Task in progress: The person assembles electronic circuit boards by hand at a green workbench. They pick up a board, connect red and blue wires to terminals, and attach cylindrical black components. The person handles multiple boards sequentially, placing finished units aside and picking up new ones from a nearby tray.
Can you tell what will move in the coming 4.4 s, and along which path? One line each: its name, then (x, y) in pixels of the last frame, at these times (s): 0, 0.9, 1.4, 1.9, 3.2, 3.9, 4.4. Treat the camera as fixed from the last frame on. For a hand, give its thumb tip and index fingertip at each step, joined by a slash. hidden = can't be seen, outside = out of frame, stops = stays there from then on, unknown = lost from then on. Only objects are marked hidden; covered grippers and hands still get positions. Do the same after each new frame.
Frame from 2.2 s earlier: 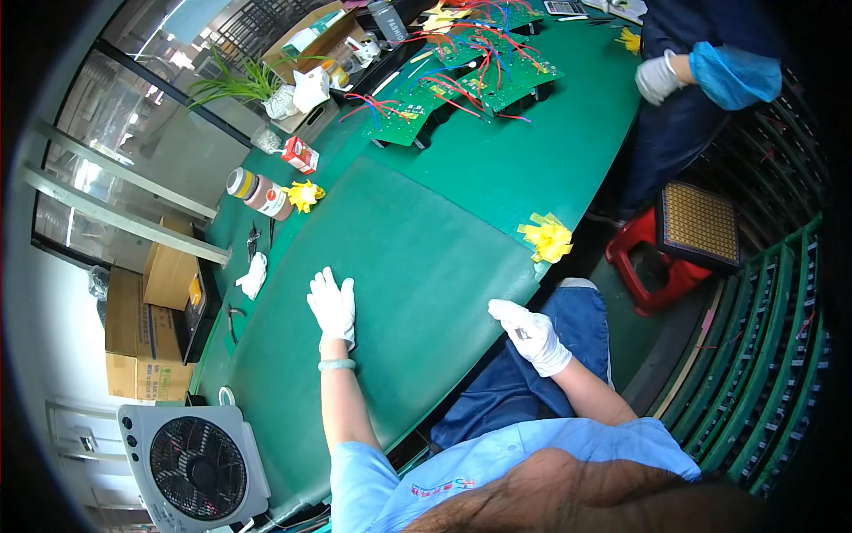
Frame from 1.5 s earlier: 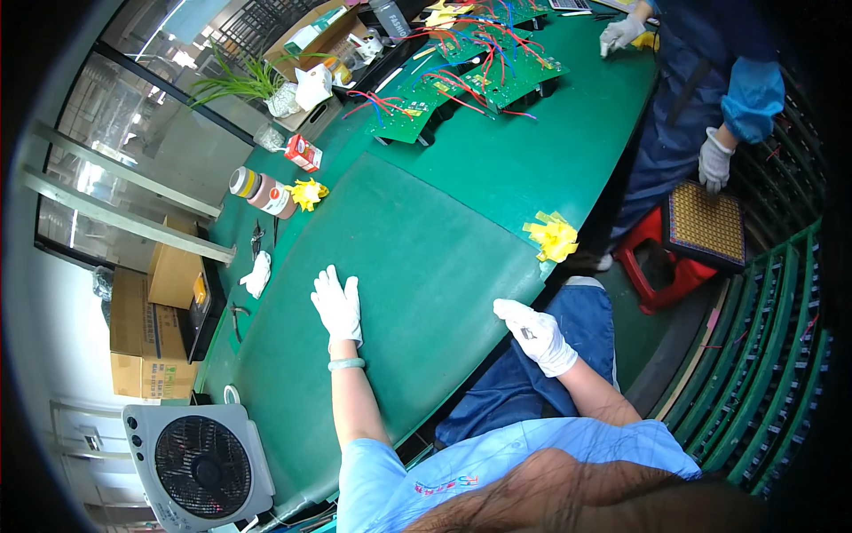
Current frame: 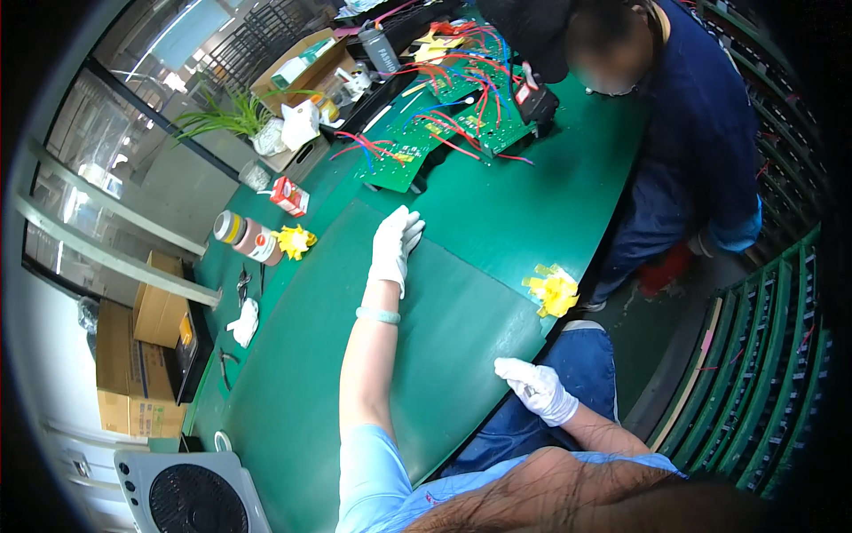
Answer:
green circuit board with red and blue wires: (398, 160) (372, 242) (401, 417) (405, 412) (381, 417) (369, 425) (366, 430)
small metal blade with white wrapped handle: hidden hidden hidden hidden (474, 388) (448, 381) hidden
strip of yellow tape: (402, 157) (383, 243) (412, 402) (414, 401) (390, 405) (403, 400) (385, 341)
left hand: (405, 212)/(406, 208) (359, 290)/(358, 288) (437, 459)/(449, 440) (366, 399)/(375, 386) (403, 420)/(389, 391) (394, 418)/(389, 387) (392, 419)/(392, 389)
right hand: (514, 377)/(502, 368) (509, 376)/(498, 367) (526, 369)/(516, 353) (492, 351)/(482, 335) (485, 395)/(483, 376) (467, 394)/(437, 371) (446, 338)/(406, 322)

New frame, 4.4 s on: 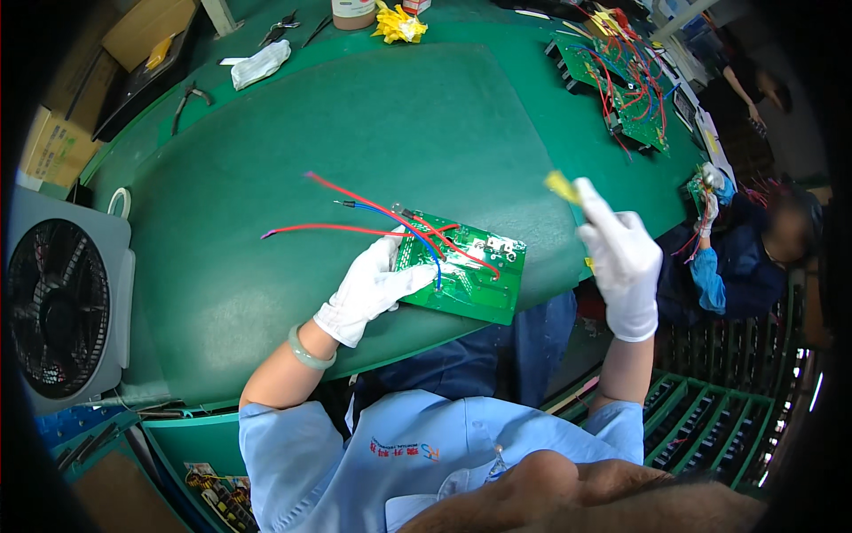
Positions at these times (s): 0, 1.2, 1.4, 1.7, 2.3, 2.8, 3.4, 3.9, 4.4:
green circuit board with red and blue wires: (459, 269) (462, 287) stops
small metal blade with white wrapped handle: hidden hidden hidden hidden hidden hidden (499, 260) (480, 252) (494, 245)
left hand: (439, 269)/(429, 234) (423, 297)/(430, 251) (422, 294)/(432, 250) (424, 295)/(430, 266) (424, 293)/(427, 254) stops
right hand: (581, 226)/(581, 187) (492, 296)/(491, 266) (492, 292)/(487, 263) (491, 290)/(482, 259) (490, 289)/(479, 257) (487, 291)/(477, 260) (514, 272)/(515, 254) (505, 271)/(490, 245) (510, 256)/(502, 232)

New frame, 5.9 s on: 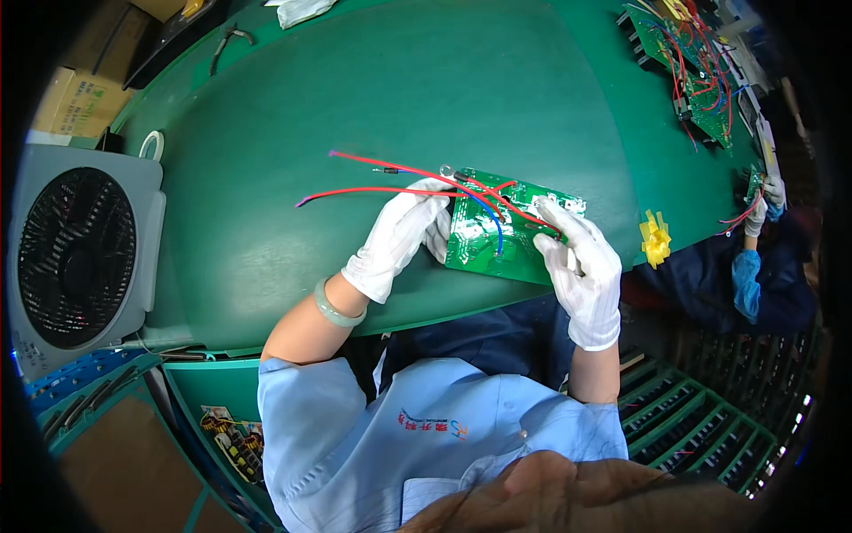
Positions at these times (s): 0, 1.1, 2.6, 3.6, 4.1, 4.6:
small metal blade with white wrapped handle: hidden hidden hidden (521, 239) (459, 207) (543, 217)
left hand: (441, 195)/(456, 198) (473, 219)/(461, 163) (447, 191)/(453, 166) (464, 215)/(456, 171) (465, 227)/(460, 159) (478, 227)/(472, 162)
right hand: (544, 240)/(550, 204) (585, 239)/(575, 247) (646, 270)/(632, 228) (535, 257)/(536, 229) (481, 220)/(483, 175) (528, 232)/(548, 207)

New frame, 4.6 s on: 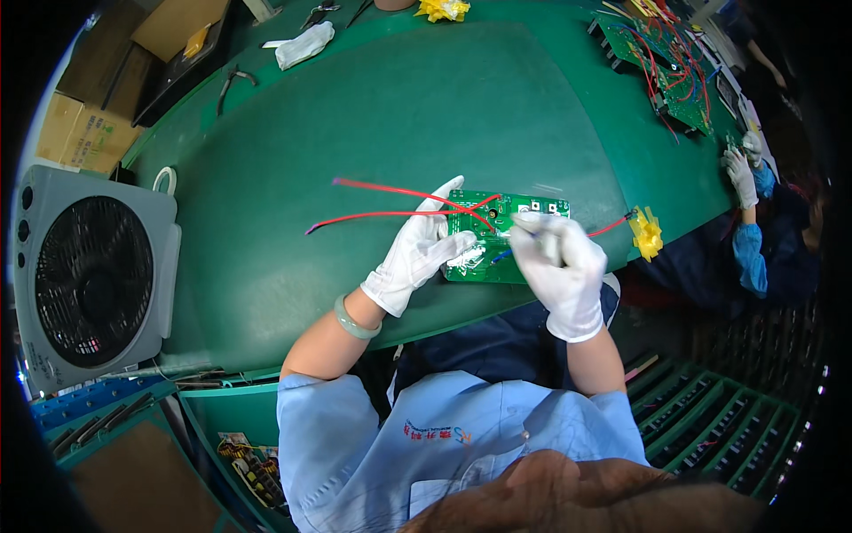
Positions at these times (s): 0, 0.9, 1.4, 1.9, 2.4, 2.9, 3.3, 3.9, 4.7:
green circuit board with red and blue wires: (505, 239) (506, 239) (506, 239) (505, 237) (507, 240) (507, 243) (504, 247) (505, 250) (531, 264)
small metal blade with white wrapped handle: (528, 223) (600, 268) (648, 283) (399, 203) (599, 203) (621, 260) (608, 280) (599, 295) (580, 292)
left hand: (472, 240)/(462, 182) (468, 242)/(452, 183) (469, 242)/(457, 181) (448, 245)/(435, 200) (473, 239)/(459, 183) (468, 237)/(455, 184) (464, 243)/(451, 187) (431, 209)/(422, 160) (519, 209)/(562, 215)
right hand: (517, 238)/(531, 213) (593, 261)/(572, 250) (629, 262)/(622, 249) (430, 218)/(419, 171) (600, 195)/(607, 177) (596, 250)/(596, 243) (596, 269)/(589, 251) (585, 285)/(569, 273) (579, 281)/(559, 280)

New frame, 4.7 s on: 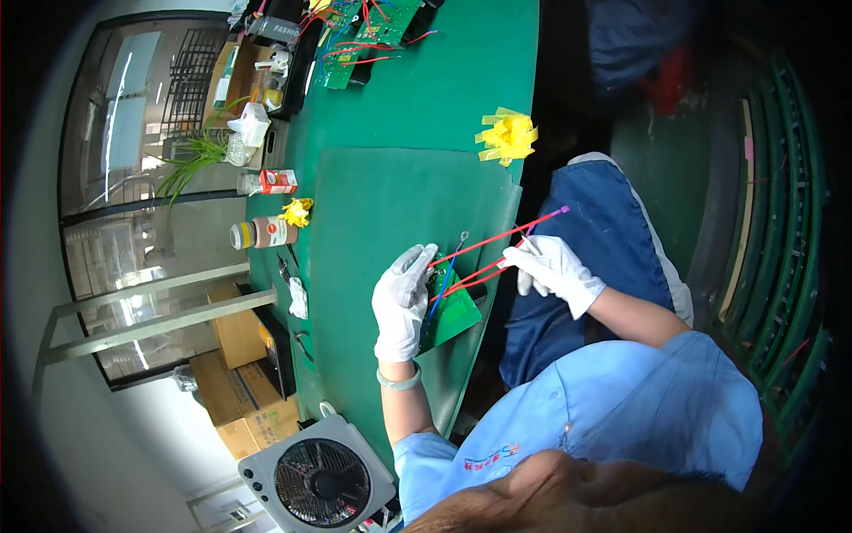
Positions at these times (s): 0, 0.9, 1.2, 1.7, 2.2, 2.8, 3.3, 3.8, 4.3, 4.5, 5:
green circuit board with red and blue wires: (446, 304) (443, 299) (446, 301) (448, 305) (440, 318) (434, 306) (431, 277) (431, 278) (429, 279) (431, 279) (412, 296)
small metal blade with white wrapped handle: (531, 248) (469, 232) (497, 250) (514, 254) (539, 251) (501, 302) (498, 213) (503, 219) (503, 221) (501, 222) (454, 227)
left hand: (417, 277)/(432, 249) (432, 285)/(400, 260) (434, 284)/(405, 263) (430, 285)/(409, 263) (347, 326)/(352, 291) (405, 311)/(408, 292) (415, 316)/(415, 289) (414, 316)/(413, 291) (412, 315)/(410, 290) (419, 314)/(412, 289) (425, 319)/(410, 292)
right hand: (509, 251)/(507, 262) (484, 227)/(480, 222) (510, 244)/(509, 245) (515, 253)/(517, 254) (529, 241)/(521, 210) (488, 310)/(476, 274) (479, 230)/(477, 203) (481, 233)/(481, 206) (480, 237)/(482, 208) (480, 239)/(480, 209) (456, 254)/(460, 212)

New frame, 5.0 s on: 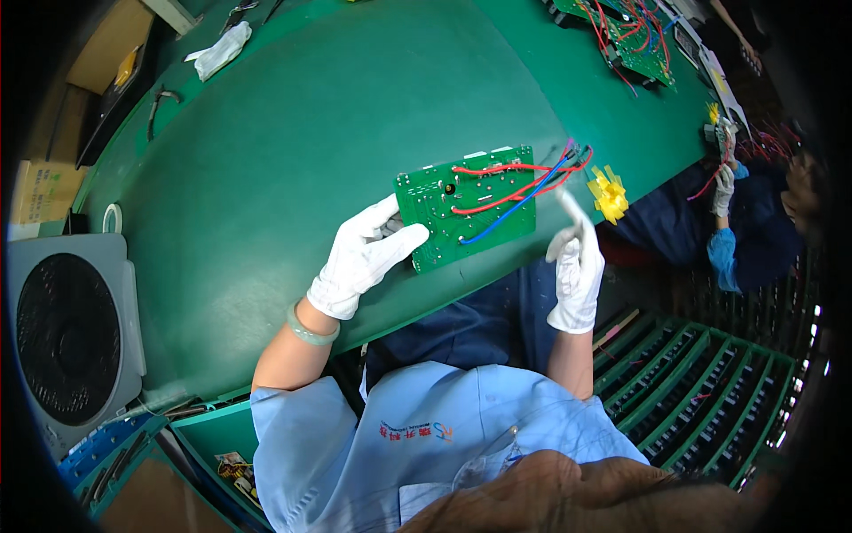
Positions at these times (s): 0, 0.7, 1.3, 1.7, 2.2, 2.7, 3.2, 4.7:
green circuit board with red and blue wires: (469, 208) (475, 216) (474, 213) (474, 213) (475, 210) (475, 211) (461, 194) (455, 189)
small metal blade with white wrapped handle: (570, 208) (485, 204) (484, 198) (482, 196) (485, 193) (483, 195) (542, 183) (564, 179)
left hand: (422, 234)/(424, 188) (428, 244)/(435, 202) (427, 242)/(432, 201) (427, 242)/(430, 199) (428, 240)/(429, 194) (428, 242)/(431, 195) (397, 204)/(410, 182) (373, 205)/(357, 156)
right hand: (571, 235)/(565, 198) (493, 224)/(505, 200) (487, 222)/(503, 196) (488, 219)/(503, 195) (490, 214)/(504, 192) (494, 217)/(503, 194) (539, 200)/(553, 169) (557, 190)/(549, 171)

